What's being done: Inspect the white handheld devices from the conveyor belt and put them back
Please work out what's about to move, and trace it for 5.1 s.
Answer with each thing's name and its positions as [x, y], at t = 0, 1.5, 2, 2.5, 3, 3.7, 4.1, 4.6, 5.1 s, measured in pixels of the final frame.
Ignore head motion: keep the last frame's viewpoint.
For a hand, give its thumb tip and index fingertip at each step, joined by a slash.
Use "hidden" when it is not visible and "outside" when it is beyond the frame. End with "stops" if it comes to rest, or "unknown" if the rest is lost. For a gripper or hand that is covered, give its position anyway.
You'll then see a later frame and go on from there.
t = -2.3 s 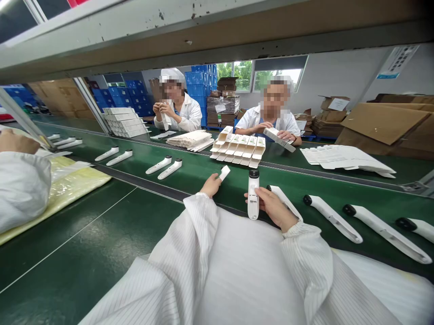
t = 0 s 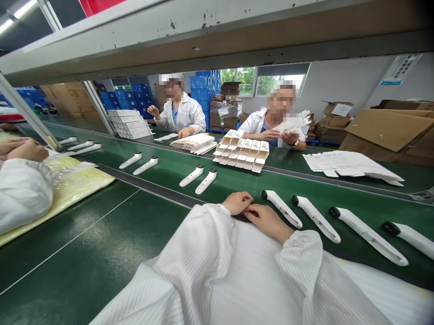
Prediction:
white handheld thermometer: [206, 181] [258, 194] [262, 194] [265, 198] [298, 206] outside stops
white handheld thermometer: [191, 176] [191, 176] [232, 180] [245, 193] [262, 192] [261, 200] [261, 195] [399, 241] [399, 241]
white handheld thermometer: [146, 165] [146, 165] [146, 165] [146, 165] [146, 165] [146, 165] [146, 165] [213, 178] [241, 189]
left hand: [250, 201]/[255, 204] [253, 189]/[253, 187] [227, 190]/[228, 181] [241, 182]/[252, 187] [254, 190]/[253, 185] [242, 185]/[244, 184] [244, 188]/[246, 185] [215, 187]/[214, 177] [236, 177]/[249, 181]
right hand: [246, 213]/[241, 218] [255, 196]/[252, 192] [260, 192]/[255, 193] [262, 198]/[262, 200] [258, 193]/[254, 190] [257, 198]/[256, 198] [264, 202]/[260, 193] [253, 205]/[246, 203] [259, 195]/[256, 192]

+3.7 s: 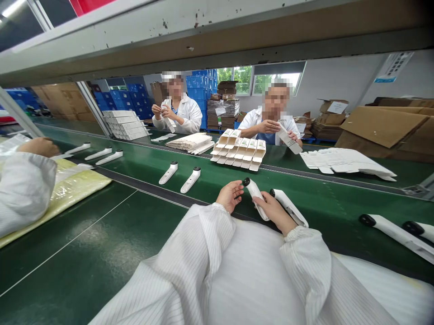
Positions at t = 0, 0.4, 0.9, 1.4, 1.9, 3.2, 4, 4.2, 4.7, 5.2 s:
white handheld thermometer: [256, 198] [257, 192] [386, 233] stops
white handheld thermometer: [191, 180] [191, 180] [210, 177] [237, 188] [246, 192] [258, 194] [263, 192] [269, 195] [294, 205] [294, 205]
white handheld thermometer: [168, 172] [168, 172] [168, 172] [168, 172] [168, 172] [221, 179] [247, 190] [254, 191] [258, 196] [254, 189]
left hand: [239, 184]/[241, 182] [241, 186]/[243, 184] [213, 186]/[211, 176] [233, 176]/[246, 180] [242, 179]/[254, 184] [227, 188]/[225, 178] [245, 181]/[251, 186] [251, 186]/[251, 183] [242, 182]/[244, 182] [243, 183]/[244, 182]
right hand: [254, 196]/[253, 197] [261, 200]/[257, 191] [250, 203]/[243, 201] [256, 193]/[253, 190] [258, 190]/[255, 189] [258, 190]/[252, 191] [263, 194]/[262, 188] [255, 192]/[252, 188] [257, 191]/[254, 195] [254, 197]/[250, 194]

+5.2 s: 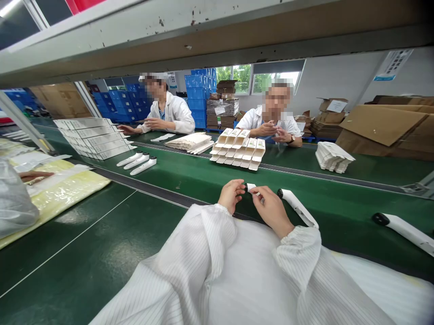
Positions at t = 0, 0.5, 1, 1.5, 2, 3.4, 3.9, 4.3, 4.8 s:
white handheld thermometer: [252, 189] [407, 232] stops
white handheld thermometer: [143, 166] [143, 166] [143, 166] [143, 166] [143, 166] [143, 166] [143, 166] [143, 166] [213, 176]
left hand: [242, 182]/[243, 181] [302, 255]/[302, 257] [303, 253]/[301, 255] [303, 251]/[299, 252] [303, 251]/[299, 252] [301, 251]/[298, 251] [299, 249]/[297, 250] [300, 250]/[299, 253] [212, 183]/[210, 176]
right hand: [253, 197]/[249, 194] outside outside outside outside outside outside outside [207, 321]/[199, 321]

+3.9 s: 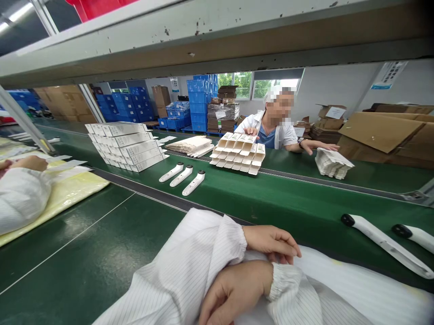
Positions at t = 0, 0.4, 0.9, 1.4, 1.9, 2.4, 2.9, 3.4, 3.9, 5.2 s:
white handheld thermometer: [193, 183] [193, 183] [215, 181] [239, 189] [248, 197] [255, 196] [260, 198] [270, 200] hidden [323, 221]
white handheld thermometer: [181, 176] [181, 176] [181, 176] [181, 176] [181, 176] [181, 176] [234, 184] [248, 196] [263, 196] hidden
white handheld thermometer: [171, 172] [171, 172] [171, 172] [171, 172] [171, 172] [171, 172] [171, 172] [171, 172] [171, 172] [264, 195]
left hand: [302, 257]/[299, 259] [302, 258]/[301, 262] [212, 187]/[211, 180] [236, 181]/[247, 183] [244, 184]/[257, 192] [253, 189]/[255, 191] [232, 195]/[233, 184] [242, 186]/[253, 189] [251, 190]/[252, 188] [256, 192]/[254, 189]
right hand: outside outside outside [259, 196]/[261, 204] [260, 193]/[259, 195] [256, 196]/[256, 194] [261, 195]/[256, 194] [268, 196]/[267, 201] [260, 195]/[255, 193] [264, 194]/[259, 189]

